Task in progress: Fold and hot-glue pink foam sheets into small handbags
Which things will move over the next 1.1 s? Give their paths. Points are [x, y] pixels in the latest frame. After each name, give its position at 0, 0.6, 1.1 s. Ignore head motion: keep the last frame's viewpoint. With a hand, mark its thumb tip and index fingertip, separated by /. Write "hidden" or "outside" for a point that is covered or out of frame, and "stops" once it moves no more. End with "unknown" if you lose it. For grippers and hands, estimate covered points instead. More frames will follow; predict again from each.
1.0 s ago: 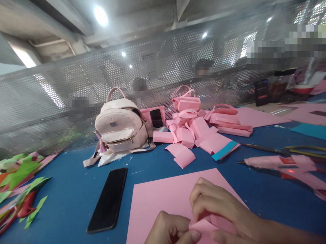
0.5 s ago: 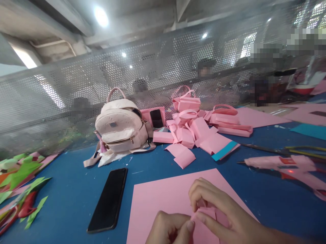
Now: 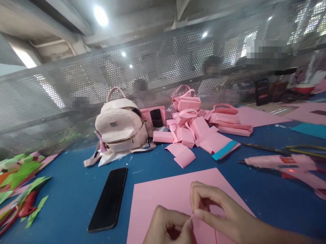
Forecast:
folded pink foam piece: [205, 230] [195, 219] [193, 222]
left hand: [200, 217]/[177, 241] [182, 194]/[191, 209] [178, 191]/[185, 206]
right hand: [191, 208]/[201, 215] [191, 188]/[200, 203] [191, 197]/[219, 204]

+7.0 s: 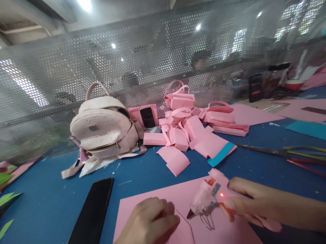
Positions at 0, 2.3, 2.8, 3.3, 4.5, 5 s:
folded pink foam piece: [182, 232] outside outside outside outside outside
pink hot glue gun: [216, 194] [215, 210] [218, 213] hidden [220, 191] [244, 197]
left hand: [176, 223]/[182, 216] [171, 225]/[174, 227] [171, 225]/[175, 229] [171, 231]/[173, 224] [116, 201]/[140, 212] [156, 209]/[165, 239]
right hand: [217, 196]/[230, 213] [221, 215]/[234, 222] [227, 224]/[232, 224] unknown

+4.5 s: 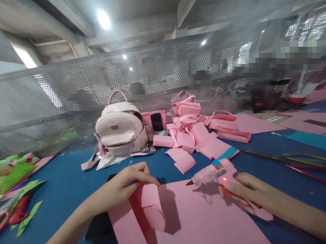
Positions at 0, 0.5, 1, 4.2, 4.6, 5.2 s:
folded pink foam piece: [140, 211] [159, 218] [166, 209] [156, 211] stops
pink hot glue gun: [222, 178] [239, 180] [248, 192] hidden [217, 224] [216, 202]
left hand: [143, 178]/[161, 186] [172, 187]/[180, 207] [176, 204]/[176, 222] [175, 210]/[167, 227] [175, 210]/[168, 225] [175, 211]/[171, 222]
right hand: [220, 177]/[240, 199] [242, 179]/[266, 206] [253, 198]/[264, 214] unknown

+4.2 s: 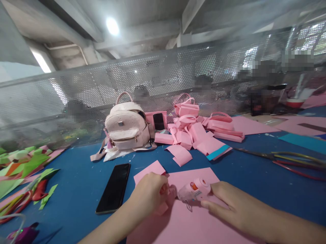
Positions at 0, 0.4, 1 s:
pink hot glue gun: hidden [200, 192] [202, 180]

